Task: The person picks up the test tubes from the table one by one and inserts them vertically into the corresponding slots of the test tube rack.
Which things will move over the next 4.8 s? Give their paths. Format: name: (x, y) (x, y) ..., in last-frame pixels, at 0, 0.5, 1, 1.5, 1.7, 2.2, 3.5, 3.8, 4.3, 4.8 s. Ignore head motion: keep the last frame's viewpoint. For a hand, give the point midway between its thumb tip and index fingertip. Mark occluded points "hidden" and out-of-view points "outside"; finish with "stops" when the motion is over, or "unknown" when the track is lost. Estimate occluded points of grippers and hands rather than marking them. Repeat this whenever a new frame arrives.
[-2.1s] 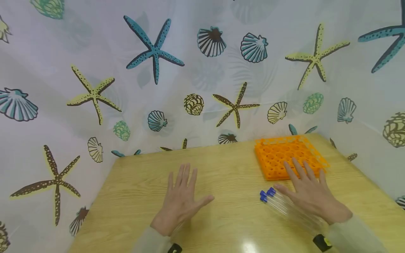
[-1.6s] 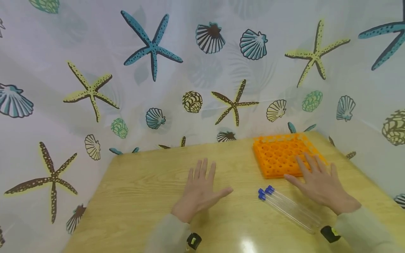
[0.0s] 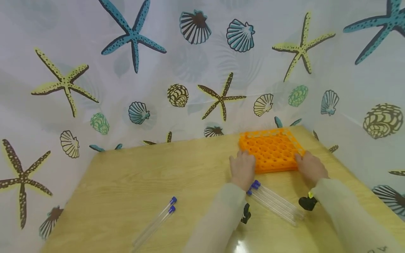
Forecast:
orange test tube rack: (271, 150) (262, 151) (246, 152) (236, 154) (231, 156) (222, 158) (208, 169) (208, 172) (210, 177) (210, 177)
left hand: (250, 165) (239, 159) (226, 165) (215, 167) (210, 168) (201, 170) (186, 178) (185, 182) (185, 189) (186, 181)
right hand: (296, 155) (285, 157) (269, 162) (259, 163) (255, 163) (246, 166) (235, 177) (235, 180) (237, 187) (236, 188)

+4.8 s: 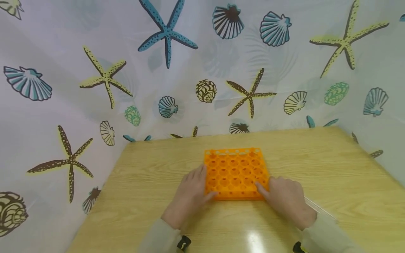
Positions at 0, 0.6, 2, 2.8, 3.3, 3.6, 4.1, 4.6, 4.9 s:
clear test tube with blue cap: (306, 202) (306, 202) (306, 202) (306, 202) (306, 202) (305, 200) (305, 192) (298, 182) (294, 177)
left hand: (212, 176) (212, 185) stops
right hand: (264, 187) (263, 187) (280, 175) (298, 188) (296, 190) (295, 189) (295, 185) (289, 176) (285, 170)

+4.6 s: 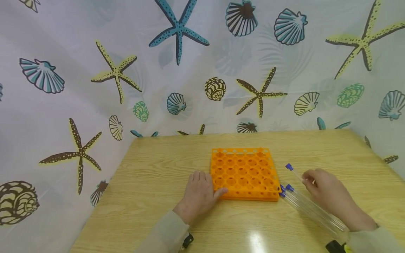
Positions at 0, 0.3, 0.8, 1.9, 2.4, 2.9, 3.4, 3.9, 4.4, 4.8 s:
clear test tube with blue cap: (308, 185) (304, 180) (296, 176) (281, 172) (279, 177) stops
right hand: (298, 178) (295, 173) (292, 164) (279, 167) (277, 172) (276, 172) (277, 172) (287, 169) (297, 186) (303, 194)

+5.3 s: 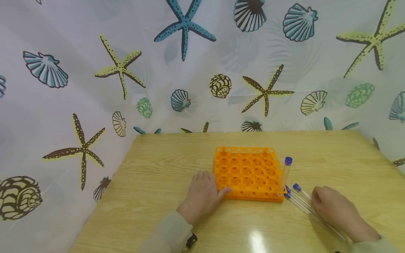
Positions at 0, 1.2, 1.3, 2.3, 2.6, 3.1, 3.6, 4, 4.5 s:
clear test tube with blue cap: (320, 207) (309, 182) (306, 180) (291, 161) (286, 162) (282, 166) stops
right hand: (309, 196) (299, 174) (297, 170) (289, 156) (285, 157) (282, 159) (280, 162) (281, 163) (287, 165)

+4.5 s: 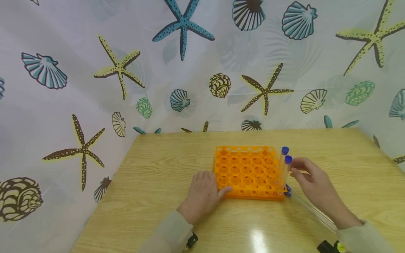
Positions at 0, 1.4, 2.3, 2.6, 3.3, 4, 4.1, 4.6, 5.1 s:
clear test tube with blue cap: (313, 209) (312, 208) (312, 205) (313, 202) (305, 185) (289, 161) (287, 159) (286, 150) (282, 152)
right hand: (287, 164) (301, 196) (303, 195) (303, 193) (296, 177) (288, 154) (287, 152) (284, 147) (280, 149)

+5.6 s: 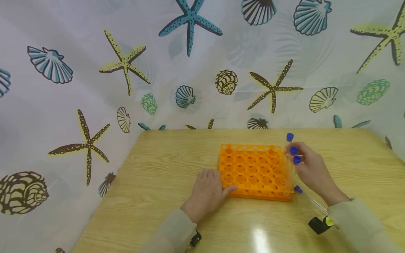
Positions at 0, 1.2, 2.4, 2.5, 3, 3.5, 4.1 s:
clear test tube with blue cap: (325, 211) (325, 211) (325, 211) (325, 211) (324, 213) (325, 212) (320, 196)
right hand: (284, 151) (287, 152) (303, 177) (304, 181) (307, 199) (309, 199) (306, 184)

